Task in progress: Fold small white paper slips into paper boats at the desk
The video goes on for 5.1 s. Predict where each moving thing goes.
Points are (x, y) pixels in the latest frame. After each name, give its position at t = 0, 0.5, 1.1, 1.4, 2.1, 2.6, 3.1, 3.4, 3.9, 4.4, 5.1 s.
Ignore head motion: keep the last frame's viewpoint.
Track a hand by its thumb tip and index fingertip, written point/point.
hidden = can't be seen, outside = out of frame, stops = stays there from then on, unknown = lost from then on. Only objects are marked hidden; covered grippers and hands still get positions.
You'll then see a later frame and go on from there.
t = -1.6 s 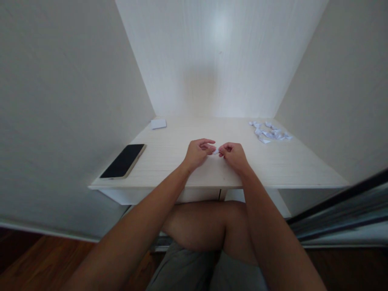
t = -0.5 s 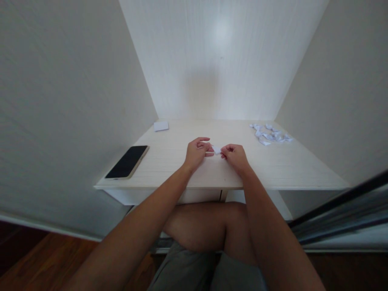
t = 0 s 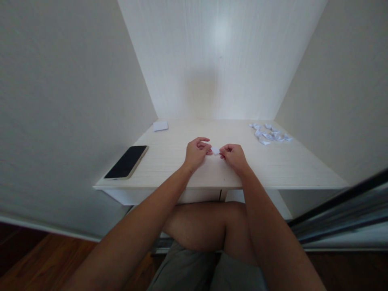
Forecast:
small white folded paper boat: (215, 150) (221, 149) (217, 193) (217, 201) (221, 201) (219, 196) (218, 197) (216, 197) (214, 199) stops
left hand: (213, 147)/(210, 142) (218, 151)/(219, 151) (215, 201)/(218, 197) (215, 208)/(219, 195) (217, 205)/(224, 194) (216, 199)/(218, 191) (218, 201)/(216, 195) (215, 201)/(213, 195) stops
right hand: (221, 151)/(220, 153) (223, 150)/(223, 153) (217, 201)/(217, 199) (219, 206)/(218, 206) (223, 213)/(221, 219) (221, 207)/(224, 201) (220, 203)/(218, 198) (217, 201)/(215, 198) (217, 200)/(215, 197) (218, 201)/(216, 200) (221, 203)/(219, 201)

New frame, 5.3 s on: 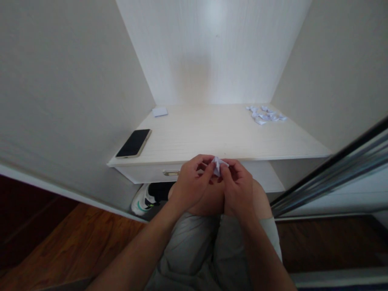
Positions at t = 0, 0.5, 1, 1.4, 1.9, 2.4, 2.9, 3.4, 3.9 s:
left hand: (217, 163)/(218, 162) (217, 159)/(217, 161) (215, 165)/(216, 159) (214, 164)/(215, 159) (212, 162)/(213, 157) stops
right hand: (222, 165)/(219, 163) (222, 163)/(220, 166) (220, 162)/(219, 165) (217, 169)/(218, 162) (213, 167)/(217, 158) (211, 169)/(213, 160) (211, 167)/(211, 161) (212, 165)/(210, 164) (211, 169)/(212, 167)

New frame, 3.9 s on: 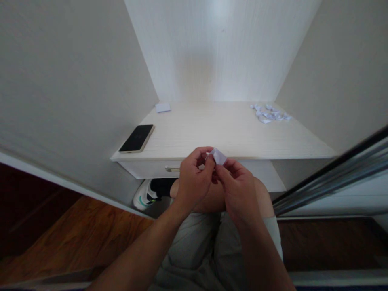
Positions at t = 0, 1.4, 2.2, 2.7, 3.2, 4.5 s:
small white folded paper boat: (218, 156) (218, 159) (218, 160) (215, 167) (215, 168) (220, 154)
left hand: (216, 156)/(216, 153) (219, 157)/(219, 154) (219, 158)/(218, 155) (209, 163)/(215, 158) (206, 165)/(211, 164) (208, 161)/(214, 162)
right hand: (215, 165)/(216, 164) (222, 159)/(219, 160) (221, 156)/(217, 158) (214, 160)/(211, 163) (215, 158)/(215, 166) (222, 166)/(219, 162)

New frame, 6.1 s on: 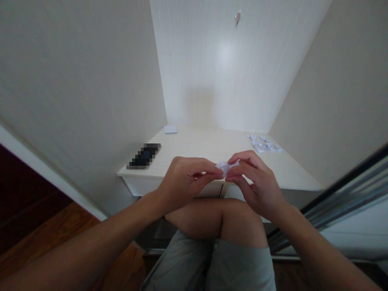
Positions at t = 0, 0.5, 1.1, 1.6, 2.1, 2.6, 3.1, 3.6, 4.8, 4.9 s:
small white folded paper boat: (224, 169) (222, 168) (221, 171) (219, 170) (220, 167) (221, 166) (221, 165) (219, 167) (216, 175) (216, 176)
left hand: (218, 175)/(224, 178) (217, 173)/(219, 176) (214, 176)/(216, 179) (217, 176)/(218, 177) (212, 171)/(217, 173) (213, 170)/(217, 173) (214, 169)/(215, 171) (210, 167)/(213, 173) (215, 170)/(223, 176) (216, 169)/(223, 176)
right hand: (232, 175)/(227, 180) (226, 176)/(227, 176) (226, 175)/(226, 181) (223, 175)/(221, 177) (227, 172)/(223, 178) (227, 172)/(222, 176) (226, 171)/(222, 175) (223, 171)/(226, 176) (230, 177)/(222, 184) (229, 178)/(222, 185)

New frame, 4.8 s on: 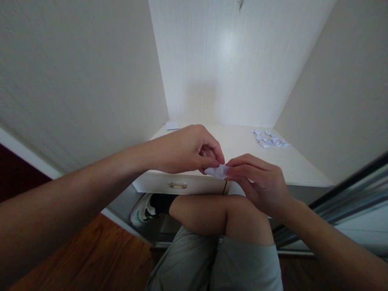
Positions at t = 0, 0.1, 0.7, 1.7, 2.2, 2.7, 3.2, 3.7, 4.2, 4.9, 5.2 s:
small white folded paper boat: (219, 171) (219, 172) (219, 167) (221, 164) (226, 157) (224, 162) (226, 153) (227, 155) (229, 151) (229, 158) (229, 159)
left hand: (218, 166)/(226, 172) (219, 165)/(227, 172) (221, 164)/(221, 167) (225, 163)/(224, 160) (229, 166)/(227, 161) (223, 167)/(222, 169) (223, 154)/(223, 158) (224, 157)/(223, 162) (225, 156)/(224, 157) (221, 158)/(221, 161) (222, 158)/(222, 162)
right hand: (234, 174)/(225, 181) (233, 174)/(225, 181) (224, 173)/(225, 177) (224, 166)/(224, 169) (227, 160)/(229, 163) (227, 161)/(229, 170) (227, 154)/(233, 162) (230, 155)/(234, 162) (234, 156)/(234, 161) (238, 161)/(235, 164) (240, 160)/(236, 164)

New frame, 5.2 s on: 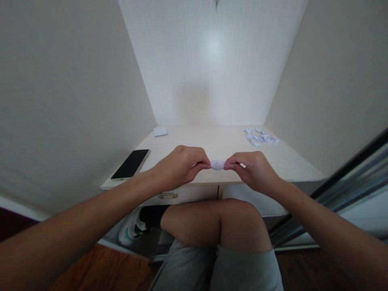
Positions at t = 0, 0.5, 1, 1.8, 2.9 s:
small white folded paper boat: (217, 165) (224, 159) (223, 158) (226, 156) (232, 153)
left hand: (209, 166)/(209, 169) (216, 163)/(218, 163) (219, 158)/(219, 157) (223, 158)/(220, 154) (228, 155)/(224, 145)
right hand: (229, 164)/(225, 170) (231, 159)/(229, 163) (229, 160)/(231, 160) (233, 157)/(234, 153) (238, 152)/(240, 152)

